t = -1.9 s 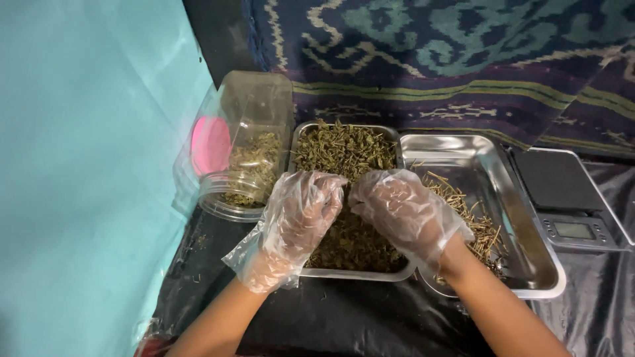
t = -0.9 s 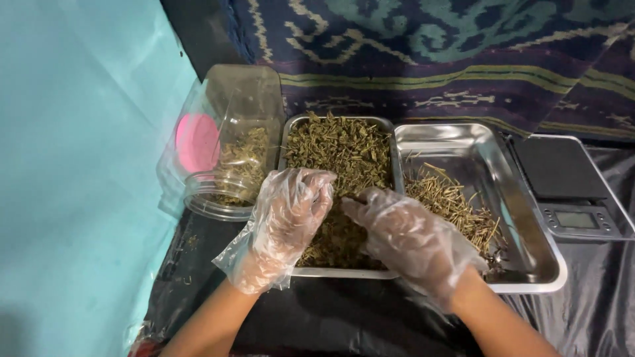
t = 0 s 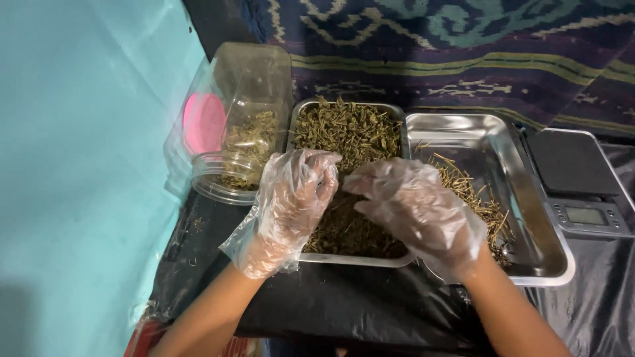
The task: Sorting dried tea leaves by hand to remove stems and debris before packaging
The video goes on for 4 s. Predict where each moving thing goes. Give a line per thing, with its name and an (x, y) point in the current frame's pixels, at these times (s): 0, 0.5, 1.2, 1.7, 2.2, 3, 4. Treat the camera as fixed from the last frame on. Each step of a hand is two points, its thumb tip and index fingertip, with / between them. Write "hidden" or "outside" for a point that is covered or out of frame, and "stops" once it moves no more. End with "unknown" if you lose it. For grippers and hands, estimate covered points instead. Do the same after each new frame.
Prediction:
left hand: (331, 162)/(330, 157) (327, 167)/(341, 160) (328, 167)/(342, 162) (332, 171)/(339, 163) (343, 172)/(331, 165) (331, 171)/(344, 167) (328, 168)/(337, 158)
right hand: (393, 160)/(354, 168) (423, 206)/(400, 179) (467, 182)/(434, 179) (453, 170)/(405, 183) (459, 199)/(413, 189) (409, 204)/(389, 183) (355, 208)/(354, 196)

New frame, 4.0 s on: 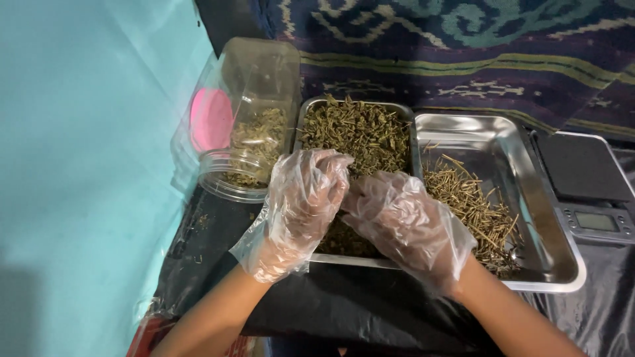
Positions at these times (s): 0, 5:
right hand: (362, 207)/(361, 195) (355, 246)/(340, 196)

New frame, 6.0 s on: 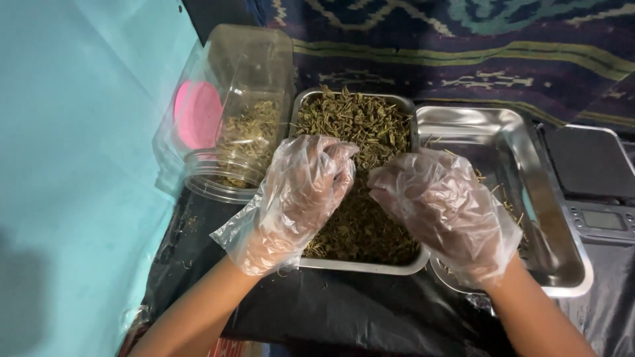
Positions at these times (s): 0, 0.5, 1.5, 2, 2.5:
left hand: (338, 156)/(351, 146) (322, 148)/(342, 136) (341, 160)/(354, 148) (310, 146)/(329, 146) (337, 165)/(347, 156)
right hand: (397, 186)/(383, 180) (363, 227)/(318, 220) (469, 231)/(395, 164) (336, 233)/(324, 232) (409, 212)/(386, 200)

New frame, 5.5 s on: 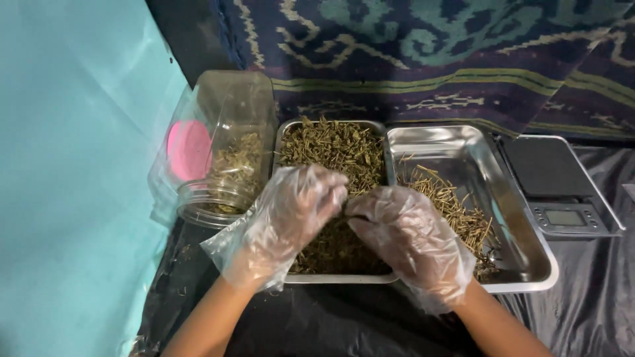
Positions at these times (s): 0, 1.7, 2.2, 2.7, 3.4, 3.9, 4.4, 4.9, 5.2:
small bunch of dried tea leaves: (333, 198) (336, 215) (334, 211) (327, 208) (341, 213) (332, 211) stops
thin dried tea stem: hidden hidden hidden hidden (358, 208) (373, 200) hidden hidden hidden
left hand: (339, 183)/(342, 179) (350, 228)/(347, 200) (339, 203)/(345, 198) (337, 196)/(336, 192) (356, 216)/(350, 203) (350, 209)/(343, 201) (343, 202)/(339, 195) (350, 205)/(336, 192) (359, 203)/(333, 187)
right hand: (354, 219)/(351, 209) (380, 201)/(376, 201) (374, 205)/(380, 198) (403, 213)/(398, 188) (397, 195)/(370, 192) (399, 194)/(376, 193) (391, 207)/(373, 207) (364, 195)/(353, 196) (365, 192)/(356, 194)

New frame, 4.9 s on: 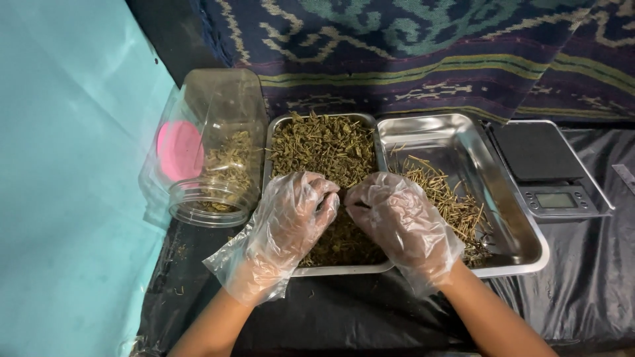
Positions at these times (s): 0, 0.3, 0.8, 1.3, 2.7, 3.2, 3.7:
small bunch of dried tea leaves: (322, 202) (323, 204) (322, 203) (320, 201) hidden (216, 210) hidden
left hand: (344, 197)/(329, 184) (353, 194)/(326, 180) (350, 192)/(325, 182) (329, 191)/(332, 185) (322, 227)/(332, 214) (198, 229)/(218, 210) (228, 220)/(229, 219)
right hand: (356, 185)/(345, 187) (357, 183)/(349, 185) (390, 171)/(383, 174) (392, 212)/(380, 190) (405, 208)/(387, 193) (380, 206)/(368, 194) (402, 191)/(359, 206)

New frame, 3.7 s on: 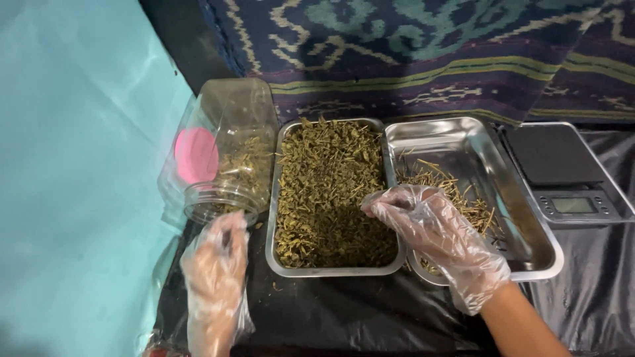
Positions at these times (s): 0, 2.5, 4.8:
thin dried tea stem: hidden (376, 180) (423, 163)
left hand: (238, 222)/(240, 220) (338, 195)/(342, 191) (322, 199)/(306, 205)
right hand: (409, 195)/(363, 209) (427, 187)/(405, 165) (466, 139)/(442, 136)

